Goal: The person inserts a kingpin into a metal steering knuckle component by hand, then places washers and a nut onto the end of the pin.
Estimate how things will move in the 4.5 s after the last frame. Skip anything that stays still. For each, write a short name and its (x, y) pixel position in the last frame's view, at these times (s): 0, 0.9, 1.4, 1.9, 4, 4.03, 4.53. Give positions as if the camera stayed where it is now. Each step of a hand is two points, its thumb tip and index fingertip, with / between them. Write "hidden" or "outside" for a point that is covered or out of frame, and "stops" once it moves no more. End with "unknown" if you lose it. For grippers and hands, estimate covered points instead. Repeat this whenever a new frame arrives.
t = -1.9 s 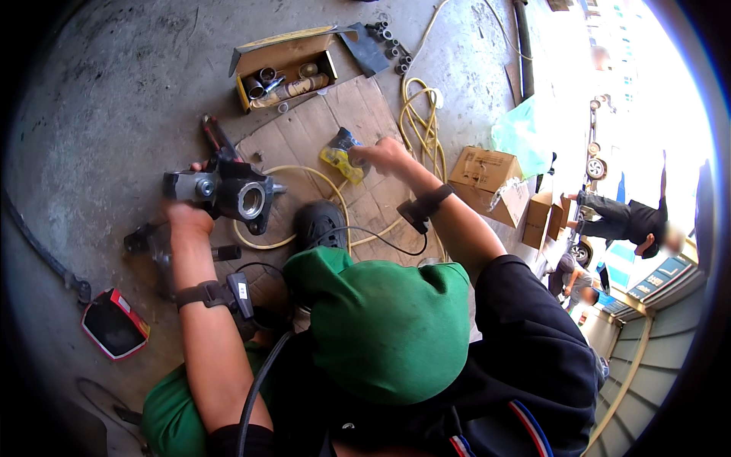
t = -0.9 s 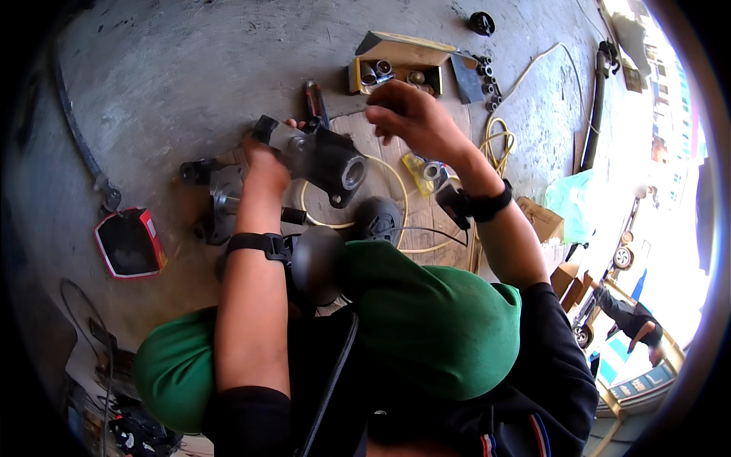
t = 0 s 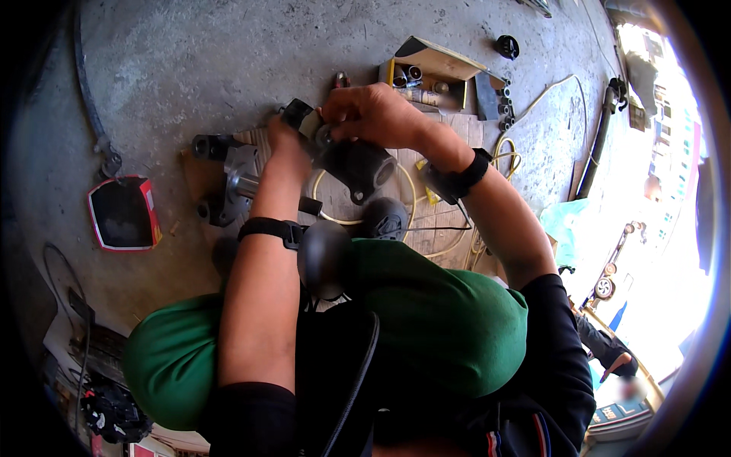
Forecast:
black metal steering knuckle: (343, 154) (341, 149) (324, 154) (318, 154) (321, 156) (322, 155) (309, 156)
left hand: (298, 102)/(313, 105) (288, 105)/(312, 106) (278, 110)/(302, 112) (278, 109)/(296, 113) (279, 112)/(298, 115) (279, 112)/(298, 115) (271, 113)/(287, 114)
right hand: (341, 136)/(334, 119) (362, 102)/(355, 91) (450, 96)/(452, 97) (434, 85)/(439, 87) (438, 91)/(439, 96) (439, 93)/(439, 98) (399, 85)/(407, 77)

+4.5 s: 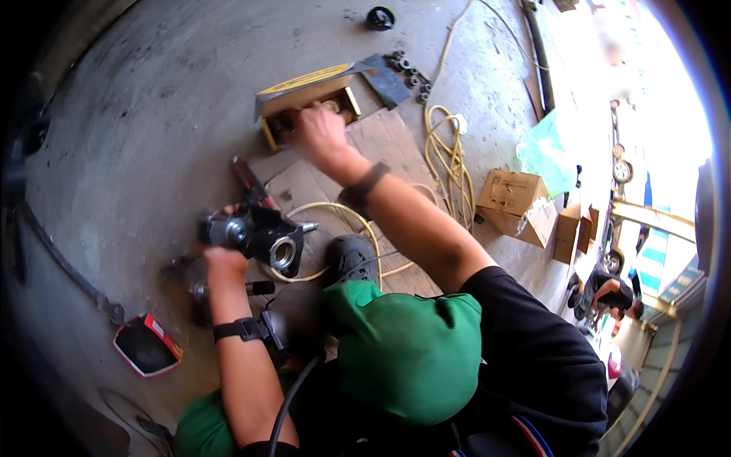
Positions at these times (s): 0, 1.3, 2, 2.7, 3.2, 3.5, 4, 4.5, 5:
thin metal shim washer: hidden hidden hidden hidden (286, 136) (290, 136) (307, 123) (289, 153) (269, 192)
right hand: (289, 132)/(294, 119) (405, 135)/(400, 133) (396, 130)/(397, 121) (300, 135)/(300, 133) (298, 141)/(299, 141) (304, 138)/(308, 137) (315, 122)/(323, 123) (318, 118)/(314, 111) (277, 190)/(266, 179)

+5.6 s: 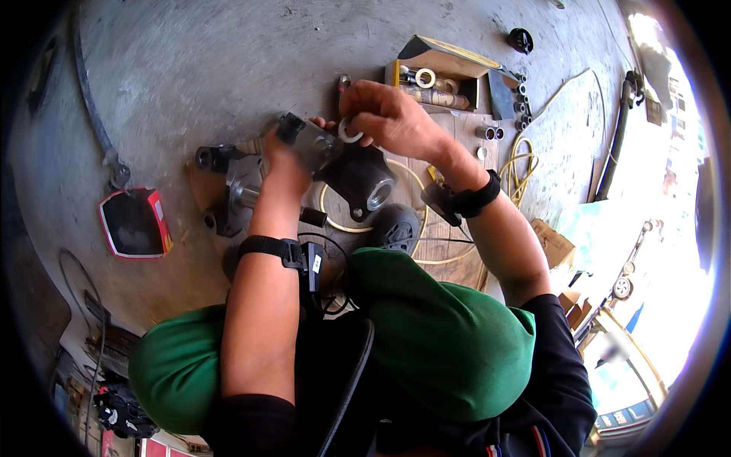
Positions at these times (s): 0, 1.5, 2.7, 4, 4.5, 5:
black metal steering knuckle: (340, 162) (349, 150) (382, 149) (380, 158) (378, 157) (370, 157)
thin metal shim washer: hidden hidden hidden (422, 86) (398, 139) (368, 139)
left hand: (292, 116)/(312, 118) (318, 106)/(332, 103) (335, 83)/(355, 94) (327, 89)/(348, 100) (323, 88)/(351, 93) (317, 89)/(347, 94)
right hand: (355, 122)/(346, 117) (344, 153)/(371, 138) (384, 159)/(413, 144) (423, 91)/(426, 84) (409, 136)/(397, 117) (381, 145)/(376, 132)

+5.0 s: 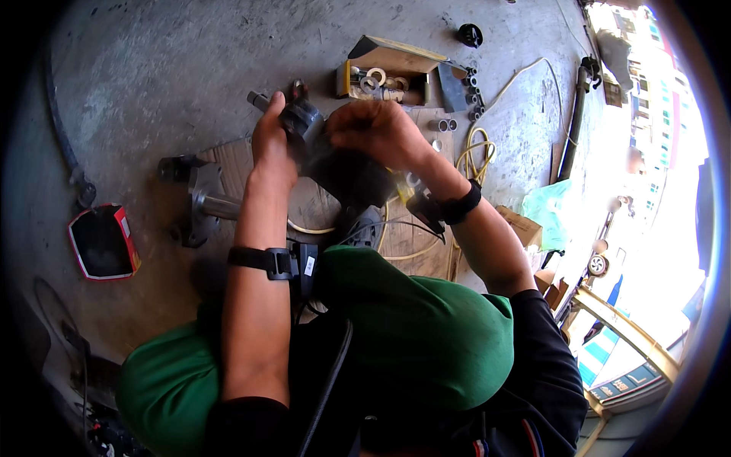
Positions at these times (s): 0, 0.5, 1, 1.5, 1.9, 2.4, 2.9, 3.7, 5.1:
black metal steering knuckle: (327, 158) (322, 156) (315, 155) (319, 152) (317, 152) (309, 160) (308, 159) (321, 157) (320, 157)
round steel thrust bearing: (414, 177) (414, 177) (414, 177) (414, 177) (414, 177) (414, 177) (414, 177) (392, 140) (312, 139)
thin metal shim washer: (323, 137) (318, 135) (305, 137) (306, 134) (304, 134) hidden hidden hidden hidden
left hand: (273, 95)/(301, 98) (269, 97)/(294, 106) (262, 102)/(293, 108) (271, 109)/(295, 104) (266, 110)/(291, 107) (261, 106)/(281, 111) (259, 106)/(278, 111) (275, 101)/(293, 110) (275, 100)/(299, 99)
right hand: (336, 142)/(331, 130) (334, 139)/(329, 125) (318, 137)/(311, 120) (320, 134)/(313, 117) (327, 126)/(316, 100) (446, 120)/(461, 104) (408, 189)/(423, 167) (394, 177)/(390, 118) (312, 155)/(331, 120)

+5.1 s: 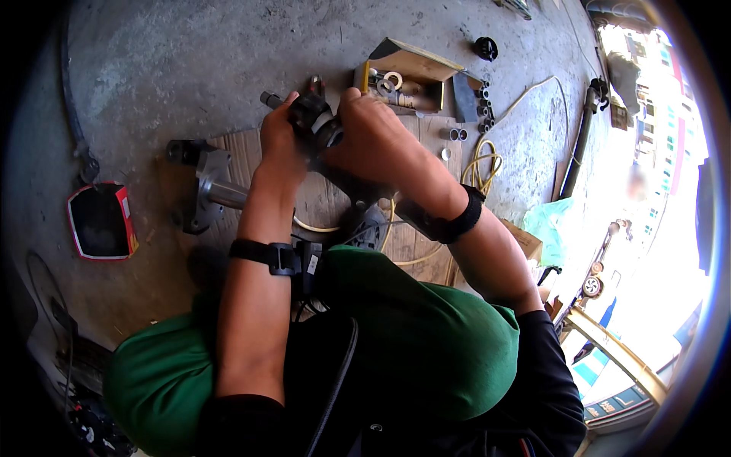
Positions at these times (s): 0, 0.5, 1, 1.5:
right hand: (326, 150)/(348, 116) (323, 152)/(338, 110) (378, 173)/(367, 110) (367, 209)/(355, 133)

